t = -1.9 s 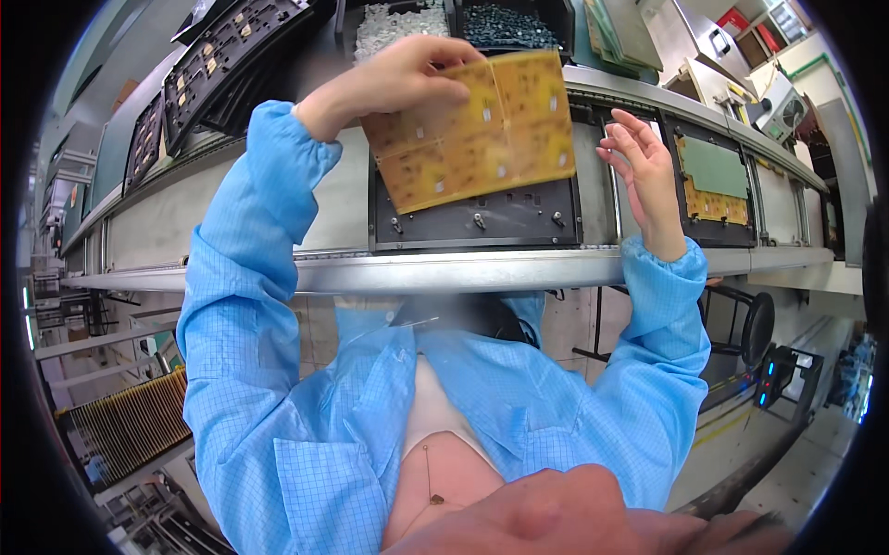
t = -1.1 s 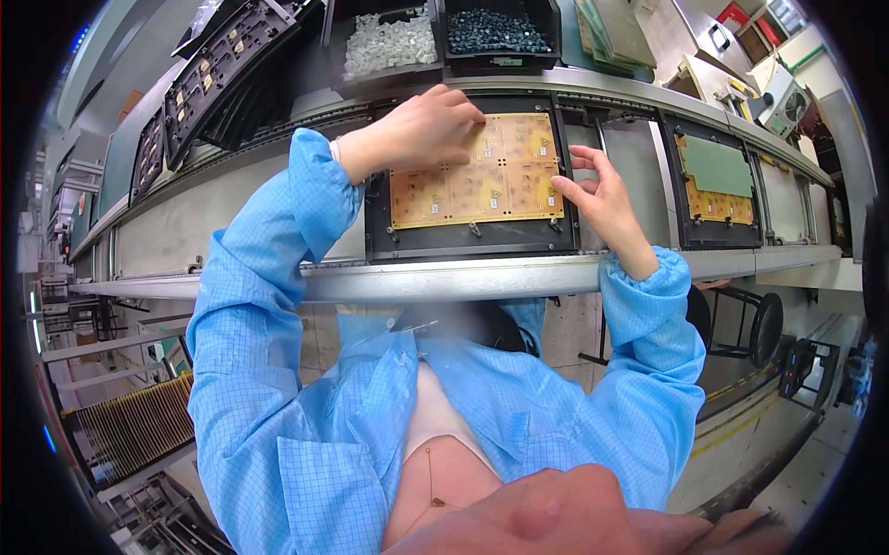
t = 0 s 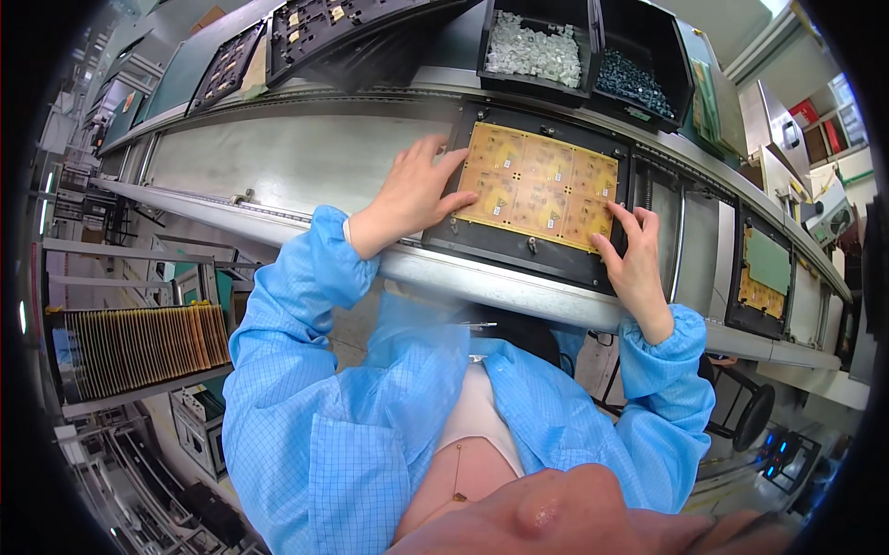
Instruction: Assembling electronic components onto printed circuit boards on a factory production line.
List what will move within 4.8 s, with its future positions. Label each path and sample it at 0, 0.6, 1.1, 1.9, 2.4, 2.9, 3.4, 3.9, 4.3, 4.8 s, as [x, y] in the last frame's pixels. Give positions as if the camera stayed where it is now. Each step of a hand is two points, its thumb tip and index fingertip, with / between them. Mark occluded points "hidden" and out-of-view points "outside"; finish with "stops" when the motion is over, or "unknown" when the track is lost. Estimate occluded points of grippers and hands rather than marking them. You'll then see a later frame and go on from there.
yellow circuit board panel: [539, 185] [502, 177] stops
black board carrier: [533, 193] [533, 193] [533, 193] [533, 193] [533, 193] [533, 193] [533, 193] [533, 193] [533, 193] [558, 201]
left hand: [470, 195]/[466, 151] [464, 193]/[462, 159] [476, 210]/[456, 210] [549, 247]/[525, 232] [547, 229]/[511, 234] [495, 121]/[489, 119] [495, 124]/[499, 126] [486, 128]/[495, 130] [484, 187]/[481, 163] [504, 165]/[490, 152]
right hand: [600, 236]/[615, 206] [613, 234]/[622, 202] [622, 258]/[621, 247] [631, 167]/[634, 156] [612, 152]/[623, 153] [573, 141]/[578, 133] [566, 140]/[561, 134] [568, 141]/[564, 137] [599, 151]/[590, 128] [644, 201]/[647, 193]

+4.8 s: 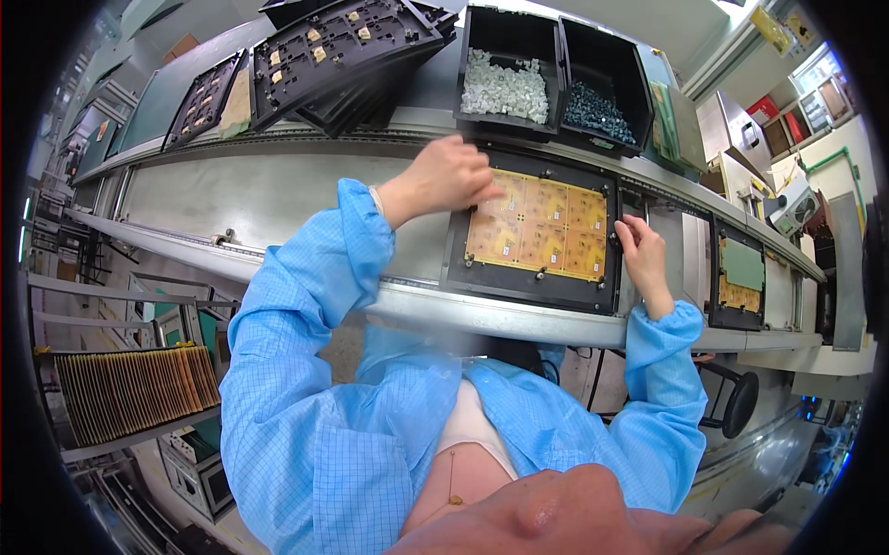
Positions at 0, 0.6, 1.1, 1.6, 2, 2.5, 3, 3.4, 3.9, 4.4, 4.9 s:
black board carrier: [538, 230] [491, 225] [503, 214] stops
small white connector: hidden hidden hidden [513, 90] [540, 122] [550, 163] [548, 166] [554, 171] [550, 171] [565, 184] [565, 184]
small dark blue capacitor: hidden hidden [579, 98] [596, 98] [588, 168] [586, 177] [581, 178] [583, 181] [578, 178] [593, 191] hidden
left hand: [487, 200]/[474, 188] [513, 93]/[514, 90] [511, 96]/[510, 93] [513, 91]/[515, 82] [532, 123]/[535, 122] [546, 167]/[543, 158] [541, 169]/[538, 160] [551, 172]/[546, 166] [546, 171]/[546, 165] [494, 75]/[496, 72] [528, 77]/[533, 72]
right hand: [621, 224]/[624, 216] [563, 229]/[571, 211] [579, 106]/[579, 101] [598, 99]/[599, 94] [595, 173]/[593, 166] [592, 180]/[589, 174] [587, 182]/[583, 176] [589, 184]/[585, 178] [585, 181]/[582, 175] [597, 196]/[592, 189] unknown

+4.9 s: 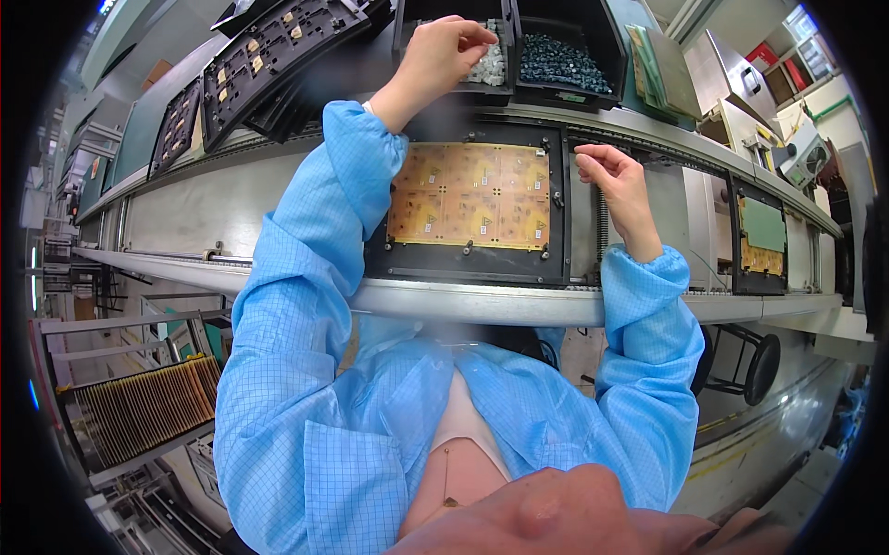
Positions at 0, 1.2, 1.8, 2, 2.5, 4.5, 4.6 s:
small white connector: [493, 43] hidden hidden hidden hidden [526, 188] [527, 188]
small dark blue capacitor: hidden [553, 158] [584, 148] [589, 138] [577, 152] [529, 161] [529, 161]
left hand: [482, 45]/[487, 38] [547, 38]/[550, 37] [568, 48]/[567, 47] [562, 42]/[560, 43] [576, 40]/[569, 41] [513, 183]/[515, 178] [519, 187]/[520, 181]

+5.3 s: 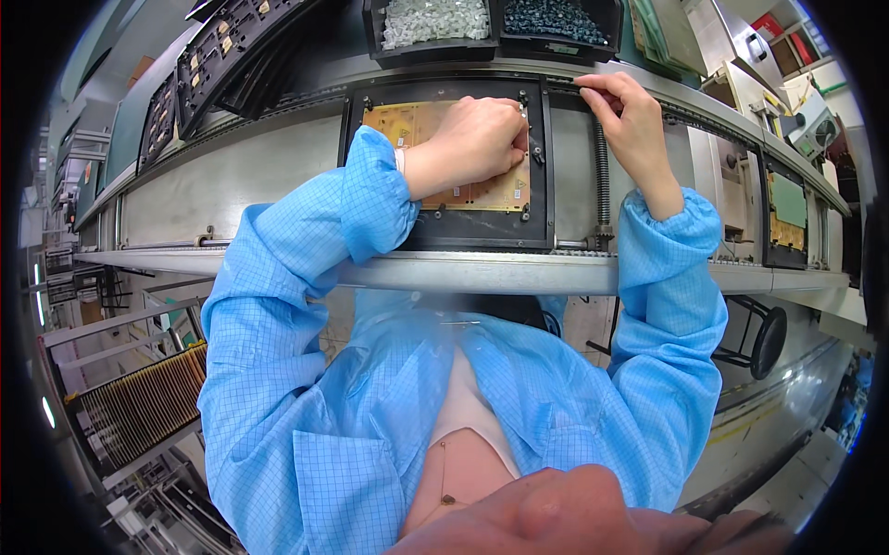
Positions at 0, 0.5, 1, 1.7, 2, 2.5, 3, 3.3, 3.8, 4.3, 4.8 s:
small white connector: [525, 151] [552, 170] stops
small white connector: hidden hidden hidden hidden hidden [438, 80] [435, 103] [465, 129] [488, 110] stops
small dark blue capacitor: [576, 85] [594, 117] [559, 154] [564, 177] [549, 167] [552, 180] stops
small dark blue capacitor: hidden hidden hidden hidden hidden hidden hidden hidden [548, 15] [540, 5] [536, 53]
left hand: [517, 145]/[511, 145] [500, 132]/[500, 131] [442, 19]/[438, 19] [491, 18]/[488, 18] [448, 43]/[448, 40] [438, 81]/[436, 74] [432, 105]/[436, 94] [460, 131]/[464, 122] [486, 115]/[486, 104] [485, 110]/[485, 104] [479, 107]/[479, 107]
right hand: [588, 90]/[581, 80] [604, 122]/[599, 112] [575, 157]/[562, 142] [581, 182]/[575, 173] [576, 173]/[572, 159] [577, 180]/[574, 171] [581, 152]/[575, 138] [568, 9]/outside [550, 18]/[548, 14] [544, 5]/[557, 1] [548, 51]/[550, 46]

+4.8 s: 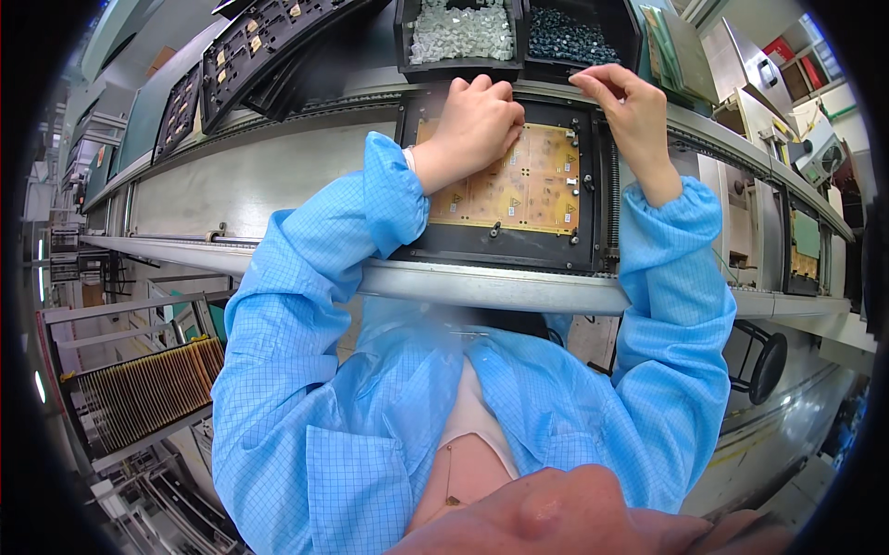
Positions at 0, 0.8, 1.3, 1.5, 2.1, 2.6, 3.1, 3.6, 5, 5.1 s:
small white connector: [521, 128] [530, 128] [569, 127] stops
small dark blue capacitor: [571, 79] [594, 121] [579, 139] [565, 144] [569, 153] [585, 148] [584, 147] [584, 155] [572, 135] [572, 135]
left hand: [513, 125]/[512, 125] [511, 129]/[514, 130] [491, 42]/[488, 38] [487, 23]/[485, 17] [500, 30]/[506, 30] [549, 35]/[551, 33] [537, 25]/[543, 23] [544, 23]/[549, 21] [561, 142]/[566, 133] [558, 138]/[559, 130]
right hand: [582, 78]/[584, 74] [593, 108]/[588, 123] [593, 134]/[579, 130] [585, 148]/[570, 136] [583, 153]/[577, 144] [599, 147]/[595, 138] [600, 147]/[601, 136] [601, 155]/[601, 147] [616, 32]/[614, 31] [608, 39]/[603, 34]

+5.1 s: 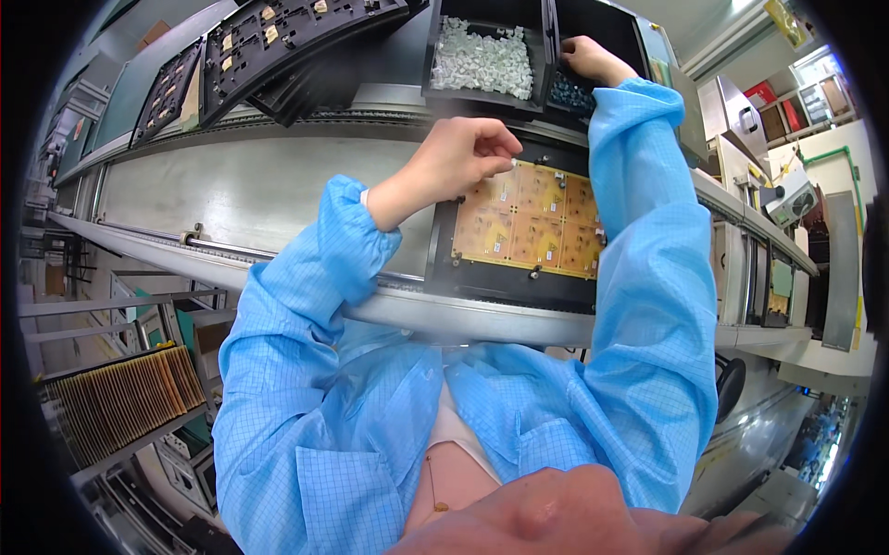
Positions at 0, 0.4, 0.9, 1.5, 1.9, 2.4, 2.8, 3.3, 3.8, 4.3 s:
small white connector: [514, 162] [522, 174] [516, 183] [514, 187] [504, 199] stops
small white connector: hidden hidden hidden hidden hidden hidden hidden hidden [468, 88] [490, 150]
small dark blue capacitor: hidden [530, 47] [528, 65] [524, 101] [567, 158] [551, 198] [541, 200] [551, 203] stops
left hand: [510, 164]/[511, 157] [512, 177]/[514, 169] [508, 183]/[510, 178] [512, 187]/[512, 183] [474, 114]/[471, 111] [449, 77]/[444, 76] [456, 74]/[453, 72] [478, 67]/[479, 63] [470, 100]/[466, 92] [483, 150]/[483, 147]
right hand: [557, 57]/[551, 53] [536, 50]/[537, 50] [518, 42]/[532, 43] [538, 97]/[536, 86] [583, 160]/[574, 153] [567, 199]/[555, 190] [556, 203]/[554, 195] [570, 202]/[568, 193] [566, 191]/[568, 183] [536, 62]/[538, 57]

